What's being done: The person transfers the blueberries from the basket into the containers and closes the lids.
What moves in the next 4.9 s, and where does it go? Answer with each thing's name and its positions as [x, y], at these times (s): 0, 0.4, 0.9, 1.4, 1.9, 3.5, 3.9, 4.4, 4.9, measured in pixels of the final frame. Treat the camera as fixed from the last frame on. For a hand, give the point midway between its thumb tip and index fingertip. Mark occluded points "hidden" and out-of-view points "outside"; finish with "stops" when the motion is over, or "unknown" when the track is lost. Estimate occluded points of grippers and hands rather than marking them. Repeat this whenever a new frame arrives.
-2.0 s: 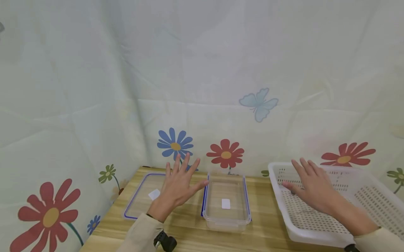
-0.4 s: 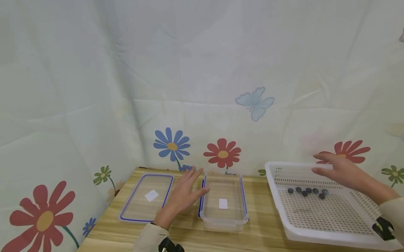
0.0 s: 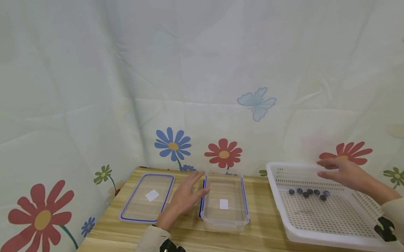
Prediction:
blueberry: [326, 193] [326, 193] [326, 193] [326, 193] [326, 193] [326, 190] [324, 181] [319, 172] [314, 165]
right hand: [309, 168] [311, 172] [315, 176] [319, 182] [320, 185] [319, 190] [318, 180] [313, 172] [308, 166]

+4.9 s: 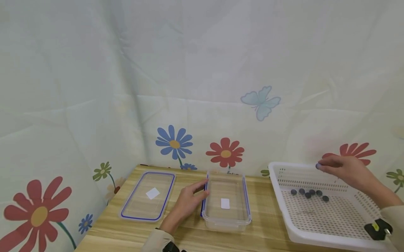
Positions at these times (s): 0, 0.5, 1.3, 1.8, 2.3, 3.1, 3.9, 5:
blueberry: [318, 166] [308, 159] [295, 164] [280, 170] [265, 177] [245, 186] [235, 199] [229, 204]
right hand: [311, 166] [301, 158] [289, 164] [275, 168] [260, 177] [239, 184] [227, 196] [227, 200]

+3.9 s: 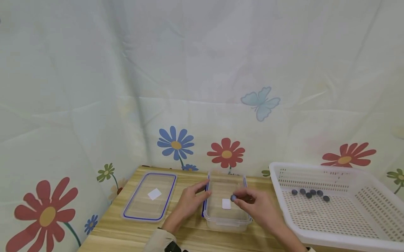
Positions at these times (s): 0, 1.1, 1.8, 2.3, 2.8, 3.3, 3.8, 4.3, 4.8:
right hand: [228, 195] [227, 199] [227, 198] [232, 192] [246, 181] [270, 175] [290, 178] [302, 184] [307, 187]

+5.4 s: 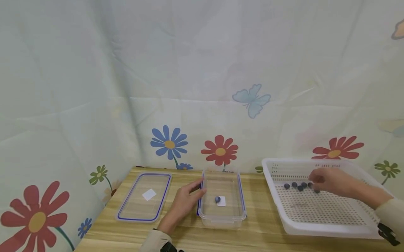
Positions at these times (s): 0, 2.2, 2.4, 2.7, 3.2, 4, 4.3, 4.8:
blueberry: [317, 190] [316, 189] [316, 187] [309, 176] [297, 157] [280, 159] [270, 174] [253, 182]
right hand: [303, 184] [307, 188] [307, 184] [302, 175] [291, 158] [275, 161] [265, 174] [249, 181]

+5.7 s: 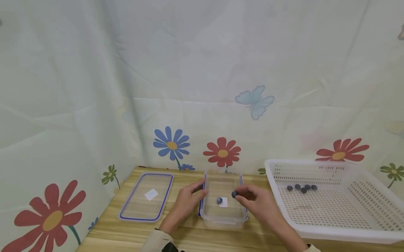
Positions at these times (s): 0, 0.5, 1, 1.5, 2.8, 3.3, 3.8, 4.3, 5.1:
blueberry: [234, 194] [233, 197] [230, 211] stops
right hand: [230, 193] [229, 195] [229, 195] [229, 195] [262, 168] [283, 158] [300, 153] [308, 156] [306, 172]

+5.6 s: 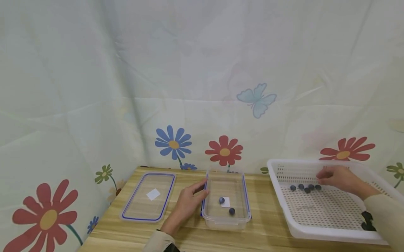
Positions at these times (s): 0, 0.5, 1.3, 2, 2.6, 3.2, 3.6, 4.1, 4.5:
blueberry: [318, 188] [318, 187] [318, 184] [313, 164] [296, 152] [273, 168] [255, 184] [237, 192] [226, 201]
right hand: [311, 179] [309, 183] [310, 182] [306, 163] [291, 153] [269, 168] [251, 183] [233, 190] [222, 198]

